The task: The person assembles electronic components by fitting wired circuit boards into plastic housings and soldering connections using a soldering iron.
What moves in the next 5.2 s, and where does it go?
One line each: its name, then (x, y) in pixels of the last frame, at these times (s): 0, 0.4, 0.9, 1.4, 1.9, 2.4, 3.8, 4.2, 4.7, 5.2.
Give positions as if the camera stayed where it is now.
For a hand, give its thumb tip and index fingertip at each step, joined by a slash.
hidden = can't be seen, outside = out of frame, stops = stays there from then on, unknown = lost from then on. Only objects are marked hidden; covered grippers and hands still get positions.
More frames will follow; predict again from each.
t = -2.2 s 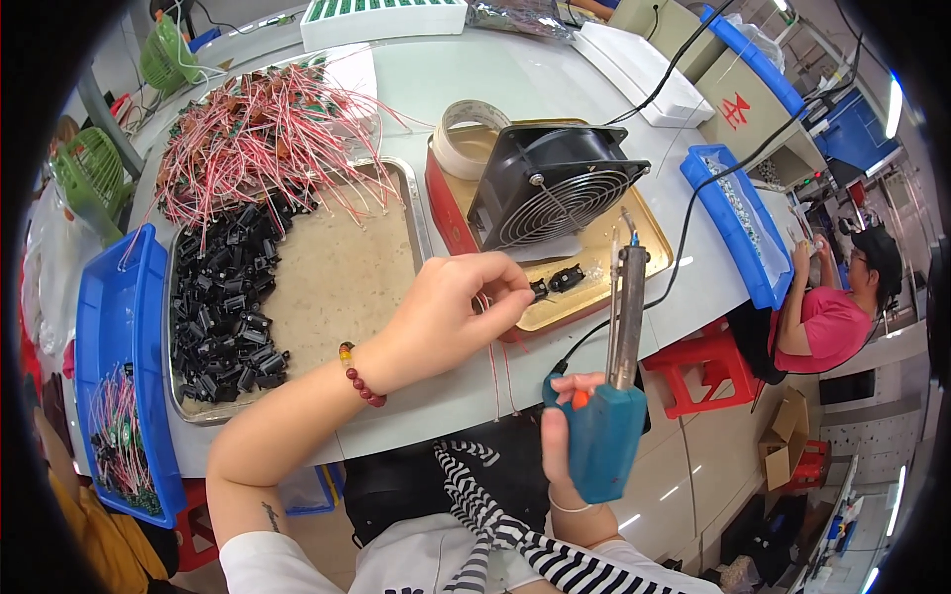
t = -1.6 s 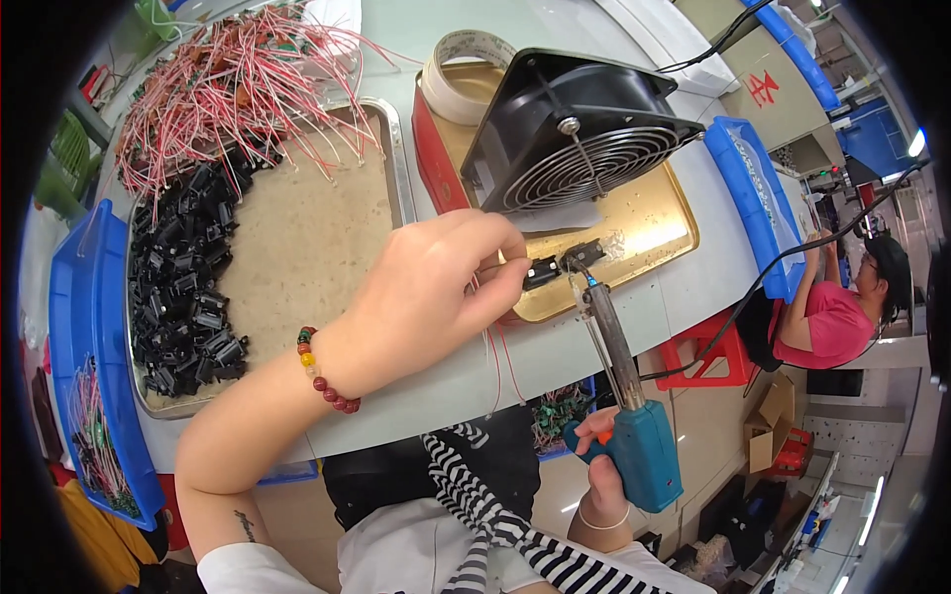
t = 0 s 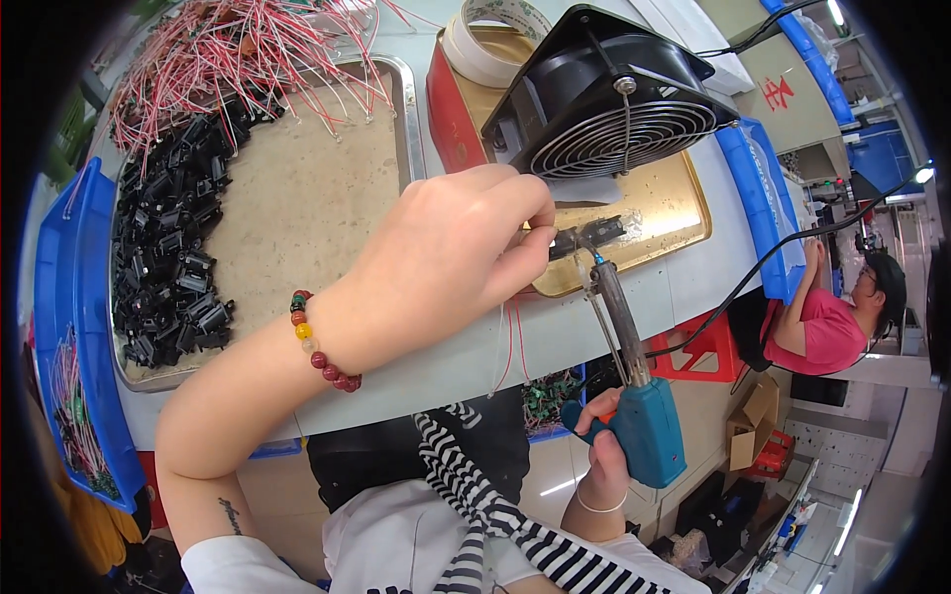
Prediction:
teal soldering gun: (643, 398) (653, 401) (653, 401) (650, 401) (643, 401) (637, 407) (680, 423) (677, 429) (677, 421) (676, 409)
small circuit board with red and white wires: (513, 312) (514, 312) (511, 311) (517, 309) (490, 251) (489, 251) (471, 263) (462, 238) (435, 312) (446, 312)
left hand: (535, 233)/(529, 222) (537, 233)/(531, 225) (534, 231)/(529, 222) (534, 229)/(533, 221) (526, 262)/(534, 235) (484, 308)/(537, 261) (455, 334)/(498, 317) (448, 254)/(490, 242) (476, 242)/(499, 226) (476, 247)/(501, 229)
right hand: (598, 435)/(613, 394) (607, 443)/(621, 388) (603, 442)/(622, 386) (603, 442)/(619, 386) (600, 440)/(614, 393) (600, 438)/(601, 400) (632, 451)/(654, 407) (634, 455)/(647, 412) (630, 448)/(642, 404) (626, 439)/(647, 393)

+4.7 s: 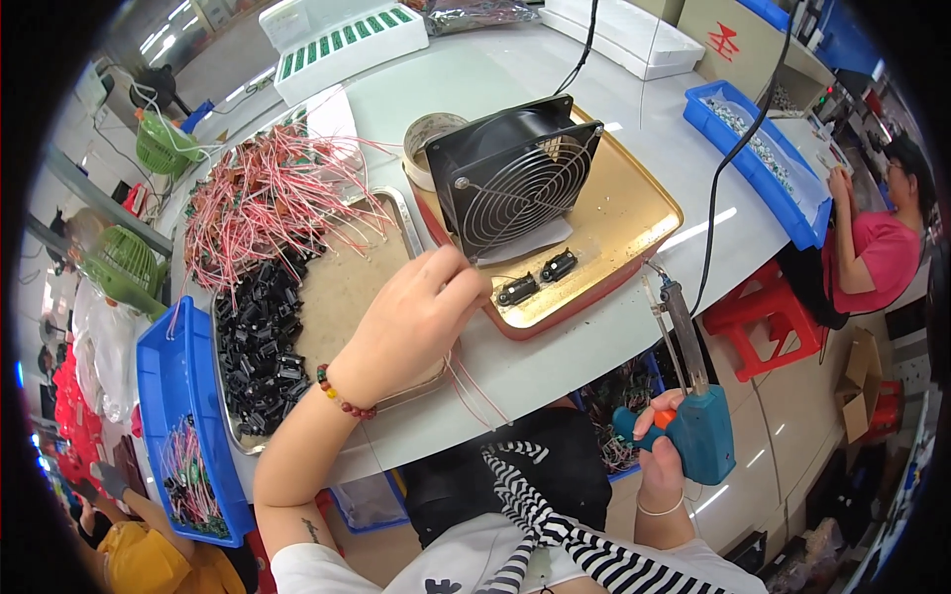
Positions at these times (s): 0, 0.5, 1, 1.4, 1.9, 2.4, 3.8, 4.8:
teal soldering gun: (700, 405) (699, 395) (700, 394) (696, 392) (691, 392) (677, 394) (656, 397) (658, 396)
small circuit board with red and white wires: (453, 361) (462, 360) (479, 365) (470, 363) (470, 362) (479, 357) (483, 363) hidden
left hand: (472, 306)/(479, 290) (472, 309)/(484, 292) (498, 311)/(492, 298) (481, 311)/(491, 290) (490, 305)/(498, 290) (484, 306)/(493, 288) (483, 310)/(490, 290) unknown
right hand: (656, 441)/(663, 399) (655, 435)/(669, 388) (656, 433)/(671, 378) (654, 434)/(672, 381) (649, 442)/(668, 384) (637, 443)/(654, 388) (622, 427)/(627, 414) (620, 434)/(628, 397)

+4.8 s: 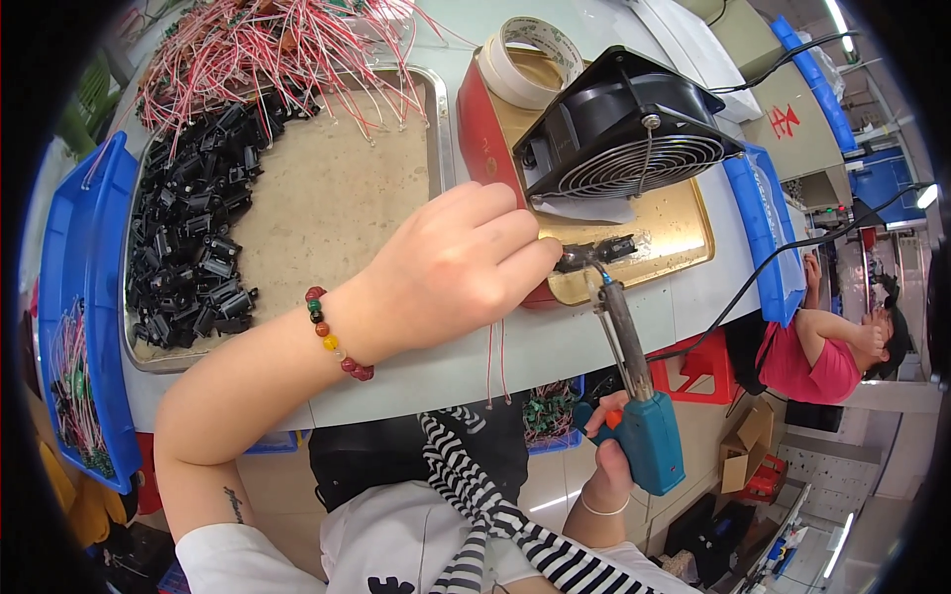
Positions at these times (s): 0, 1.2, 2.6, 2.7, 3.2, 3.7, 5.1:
teal soldering gun: (648, 411) (651, 409) (672, 417) (673, 420) (694, 425) (676, 422) (681, 422)
small circuit board with red and white wires: hidden (503, 326) (495, 277) (497, 284) (434, 360) hidden (71, 334)
black plastic housing: (575, 257) (575, 257) (575, 257) (575, 257) (456, 462) (44, 261) hidden
right hand: (605, 440)/(612, 401) (609, 443)/(631, 396) (642, 445)/(649, 409) (641, 446)/(648, 411) (655, 449)/(681, 410) (636, 443)/(665, 409) (627, 440)/(659, 397)

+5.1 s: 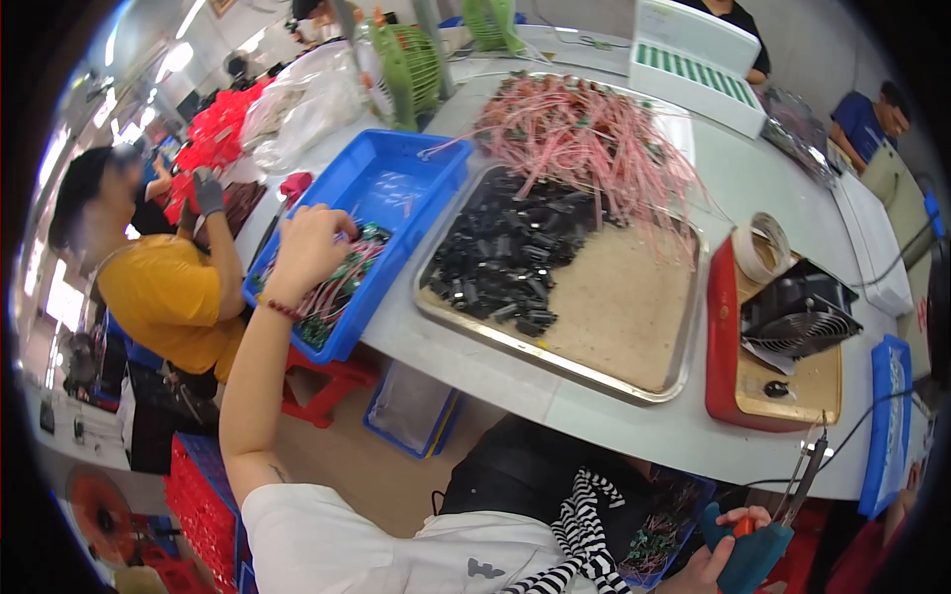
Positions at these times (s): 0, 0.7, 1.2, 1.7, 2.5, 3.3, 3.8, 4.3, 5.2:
teal soldering gun: (768, 535) (760, 554) (769, 542) (770, 543) (764, 538) (754, 554) (743, 561) (748, 565) (752, 562)
small circuit board with wires and green disc: hidden hidden hidden hidden hidden (743, 90) (643, 317) (647, 247) (727, 136)
left hand: (341, 245)/(346, 236) (596, 211)/(596, 208) (638, 151)/(634, 147) (645, 137)/(636, 134) (630, 139)/(627, 137) (689, 95)/(699, 94) (638, 332)/(649, 322) (644, 262)/(652, 245) (682, 116)/(678, 128)
right hand: (727, 535)/(761, 513) (730, 546)/(747, 538) (743, 534)/(756, 529) (740, 544)/(766, 526) (730, 534)/(757, 523) (724, 548)/(742, 537) (709, 556)/(736, 544) (718, 562)/(735, 550) (722, 560)/(741, 548)

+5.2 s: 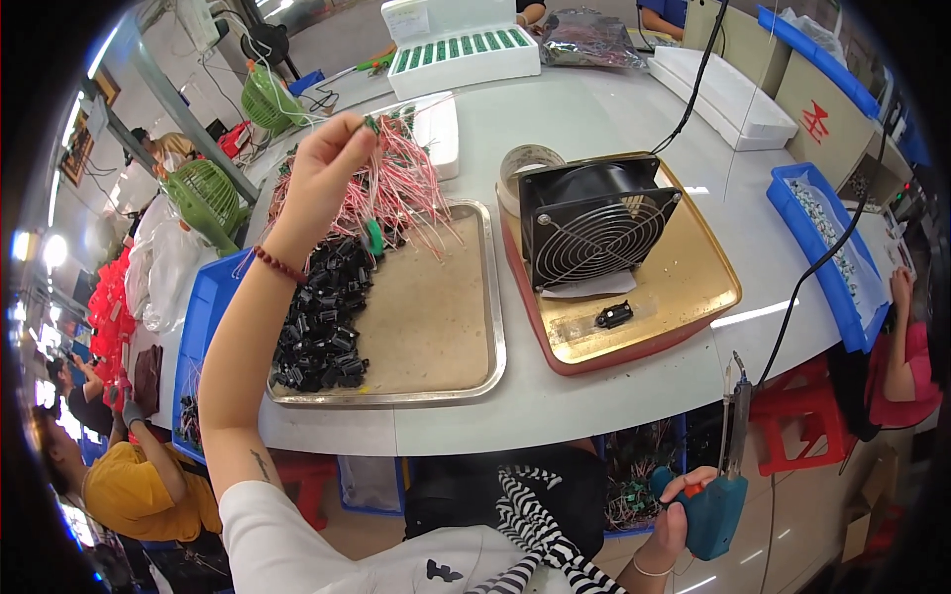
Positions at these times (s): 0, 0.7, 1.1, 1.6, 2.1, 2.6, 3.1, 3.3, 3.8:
small circuit board with wires and green disc: (370, 128) (403, 341) (404, 336) (404, 337) (405, 345) (409, 343) (398, 351) stops
left hand: (362, 129)/(371, 139) (440, 254)/(421, 251) (427, 225)/(423, 222) (427, 205)/(428, 198) (423, 204)/(430, 194) (410, 211)/(414, 205) (390, 202)/(380, 170) (384, 299)/(395, 281) (395, 362)/(398, 356)

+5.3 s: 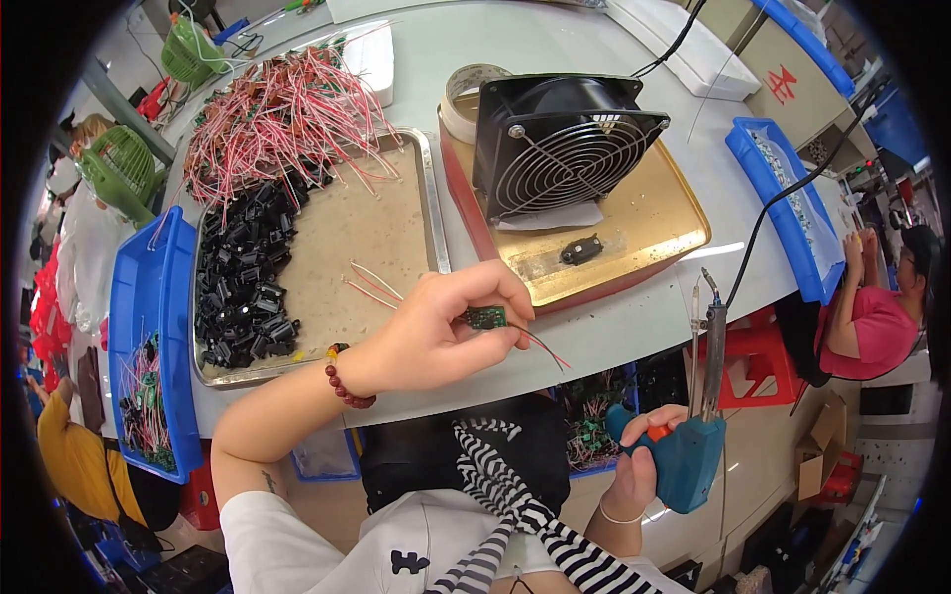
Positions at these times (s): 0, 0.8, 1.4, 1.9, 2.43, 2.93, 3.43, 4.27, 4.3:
teal soldering gun: (697, 432) (698, 430) (696, 429) (696, 429) (695, 430) (698, 428) (688, 419) (677, 393) (676, 393)
small circuit board with wires and green disc: (484, 316) (499, 285) (490, 272) (487, 272) (482, 265) (487, 266) (407, 261) (421, 235) (421, 236)
left hand: (507, 333)/(518, 315) (524, 300)/(519, 292) (509, 297)/(510, 287) (501, 306)/(506, 292) (506, 305)/(513, 291) (525, 296)/(520, 292) (565, 244)/(551, 243) (567, 241)/(558, 234) (567, 241)/(558, 235)

